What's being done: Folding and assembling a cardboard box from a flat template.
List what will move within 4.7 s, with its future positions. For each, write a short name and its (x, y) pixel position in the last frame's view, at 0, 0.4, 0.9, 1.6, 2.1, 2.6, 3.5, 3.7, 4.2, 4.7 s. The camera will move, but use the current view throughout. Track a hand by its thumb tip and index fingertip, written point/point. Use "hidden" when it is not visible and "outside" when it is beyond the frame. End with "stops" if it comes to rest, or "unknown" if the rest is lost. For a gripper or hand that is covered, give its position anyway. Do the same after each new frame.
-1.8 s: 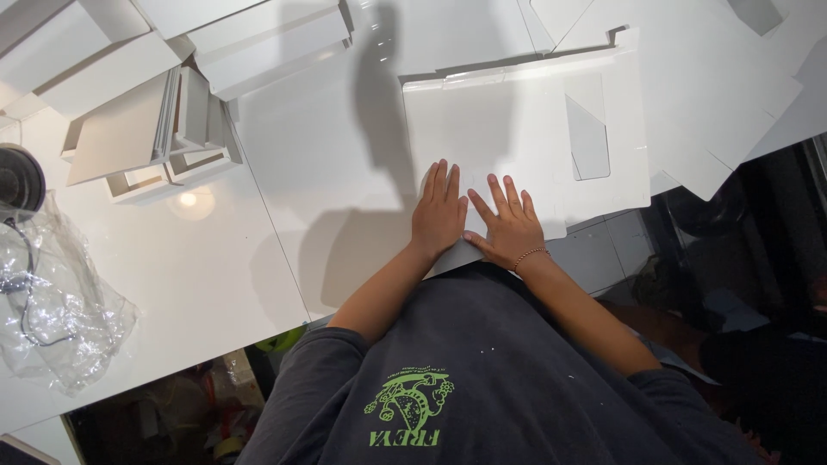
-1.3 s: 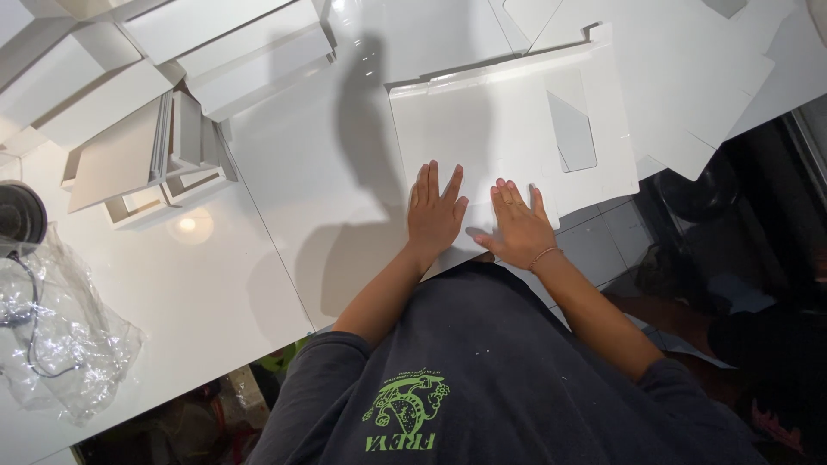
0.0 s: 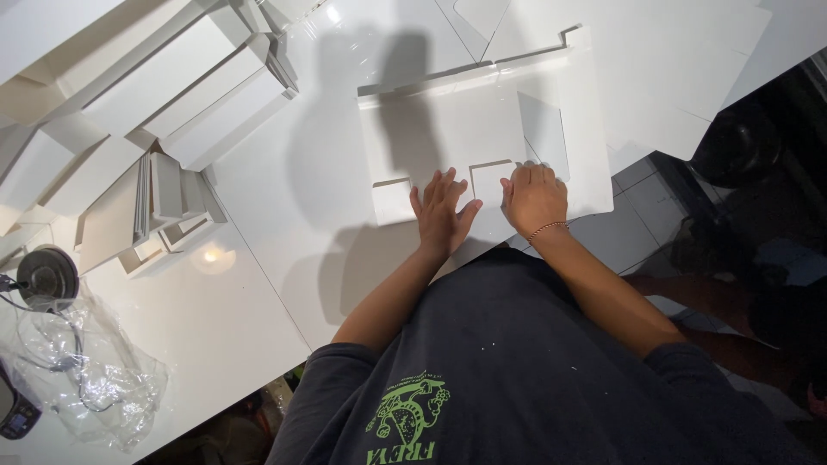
white cardboard box template with window: (481, 145) (484, 148) (476, 142) (446, 153) (451, 151) (447, 150) (427, 147) stops
left hand: (479, 203)/(464, 186) (482, 202)/(465, 184) (473, 203)/(467, 167) (438, 224)/(433, 191) (486, 226)/(479, 191) (484, 210)/(478, 176) (488, 206)/(509, 183) (512, 218)/(522, 188) (513, 221)/(523, 190) (516, 239)/(524, 197)
right hand: (503, 180)/(520, 186) (501, 176)/(521, 176) (464, 196)/(474, 154) (515, 242)/(503, 219) (514, 215)/(522, 215) (500, 212)/(519, 194) (529, 241)/(535, 231) (536, 230)/(539, 230) (538, 196)/(542, 202) (502, 258)/(529, 204)

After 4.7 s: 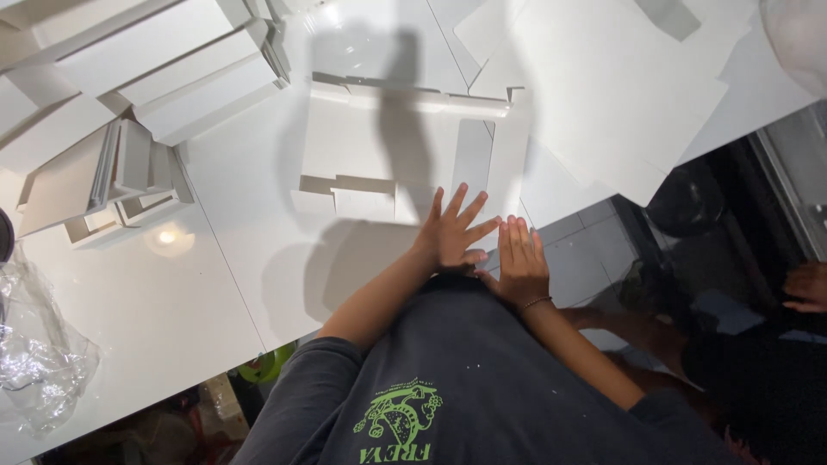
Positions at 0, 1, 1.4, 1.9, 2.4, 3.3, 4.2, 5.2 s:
white cardboard box template with window: (411, 161) (379, 165) (385, 178) (388, 188) (421, 189) (440, 158) (403, 204) (406, 191)
left hand: (487, 257)/(499, 219) (363, 270)/(364, 267) (359, 273)/(355, 272) (418, 291)/(417, 266) (345, 259)/(344, 238) (360, 202)/(360, 214) (348, 240)/(339, 244) (346, 222)/(344, 195)
right hand: (472, 274)/(503, 226) (426, 215)/(420, 197) (405, 252)/(400, 256) (412, 284)/(420, 237) (430, 289)/(442, 251) (497, 213)/(511, 206) (468, 253)/(481, 229) (466, 251)/(458, 203)

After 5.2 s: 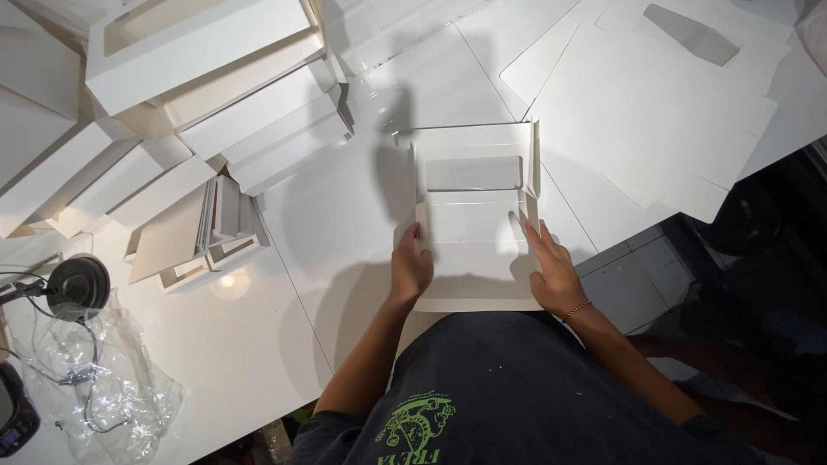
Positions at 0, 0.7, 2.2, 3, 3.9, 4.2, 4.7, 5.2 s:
white cardboard box template with window: (476, 220) (474, 228) (482, 275) (482, 282) (475, 288) stops
left hand: (419, 253)/(414, 227) (441, 245)/(423, 203) (434, 275)/(416, 244) (427, 276)/(408, 257) (405, 292)/(407, 266) (406, 289)/(408, 261) (407, 291)/(405, 265) (402, 308)/(403, 266)
right hand: (541, 274)/(529, 227) (528, 247)/(528, 195) (550, 264)/(552, 231) (536, 275)/(536, 252) (538, 298)/(539, 258) (534, 313)/(539, 260) (533, 313)/(538, 256) (554, 298)/(546, 255)

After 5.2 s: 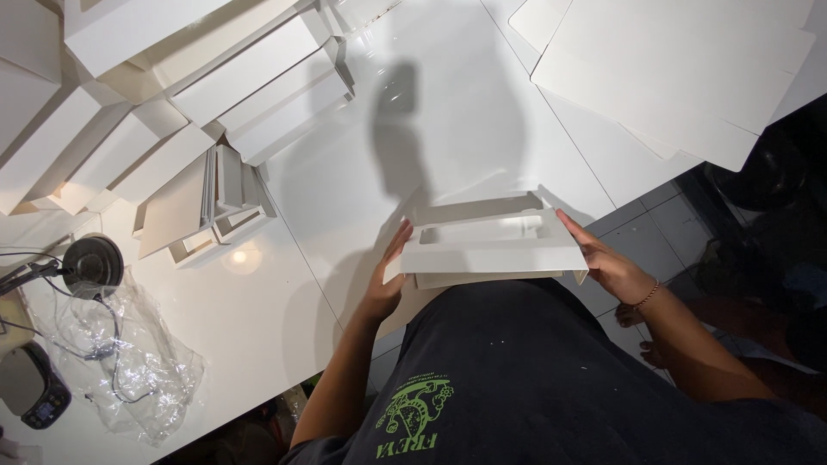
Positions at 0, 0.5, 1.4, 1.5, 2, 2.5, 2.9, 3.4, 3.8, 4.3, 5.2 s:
white cardboard box template with window: (488, 249) (484, 244) (485, 248) (485, 247) (483, 231) (474, 208) (474, 212) (471, 211) (462, 216) stops
left hand: (413, 271)/(413, 228) (393, 257)/(402, 212) (421, 275)/(405, 226) (415, 265)/(404, 222) (410, 264)/(392, 202) (380, 177)/(390, 166) (383, 192)/(387, 163) (388, 194)/(370, 171) (372, 191)/(361, 186) (380, 200)/(371, 175) (395, 201)/(384, 173)
right hand: (570, 256)/(561, 212) (570, 227)/(566, 199) (561, 249)/(565, 207) (567, 245)/(566, 206) (549, 257)/(562, 186) (556, 155)/(549, 128) (551, 161)/(550, 129) (557, 160)/(561, 117) (549, 171)/(539, 135) (557, 193)/(547, 146) (536, 184)/(539, 150)

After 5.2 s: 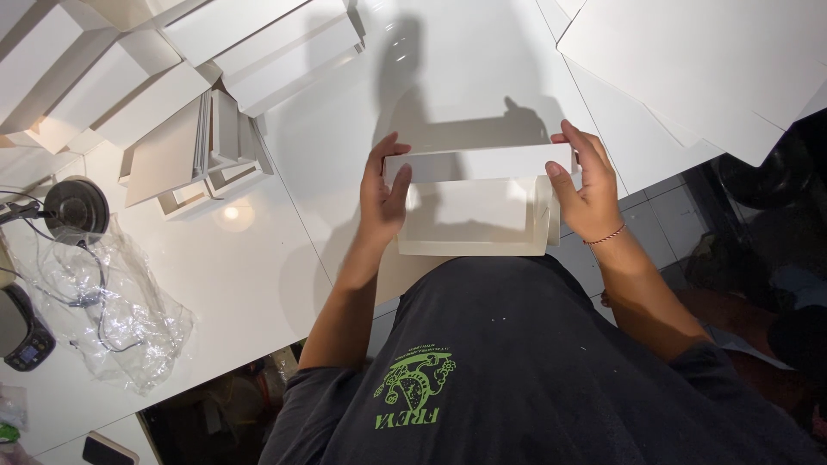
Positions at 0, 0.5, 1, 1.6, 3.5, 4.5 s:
white cardboard box template with window: (476, 196) (473, 206) (474, 220) (474, 222) hidden hidden
white cardboard box template with window: (698, 49) (698, 49) (698, 49) (698, 49) (698, 49) (744, 13)
left hand: (404, 168)/(394, 137) (396, 183)/(385, 155) (399, 240)/(396, 206) (407, 235)/(397, 205) (307, 294)/(321, 282) (427, 233)/(432, 227)
right hand: (555, 162)/(563, 126) (555, 188)/(550, 157) (541, 250)/(544, 209) (546, 238)/(551, 204) outside (672, 116)/(675, 117)

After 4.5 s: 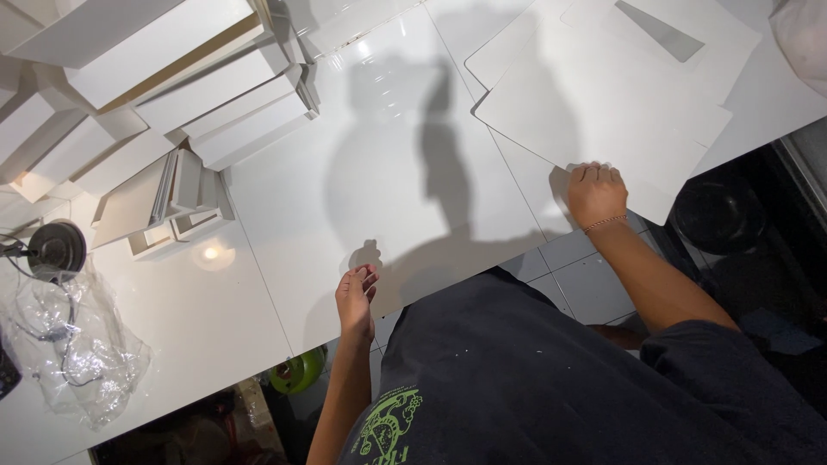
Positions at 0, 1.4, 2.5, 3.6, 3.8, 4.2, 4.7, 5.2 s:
white cardboard box template with window: (614, 90) (397, 219) (360, 229) (356, 229) (357, 228) (357, 230) (356, 231) (369, 245)
left hand: (363, 272)/(369, 266) (388, 316)/(385, 276) (360, 279)/(352, 263) (339, 295)/(331, 263) (372, 294)/(368, 263) (342, 318)/(331, 281) (345, 299)/(340, 286) (388, 323)/(397, 305)
right hand: (581, 171)/(584, 171) (426, 297)/(412, 276) (381, 282)/(402, 262) (413, 271)/(441, 239) (365, 289)/(372, 255) (423, 285)/(453, 247) (427, 283)/(454, 256) (449, 295)/(469, 250)

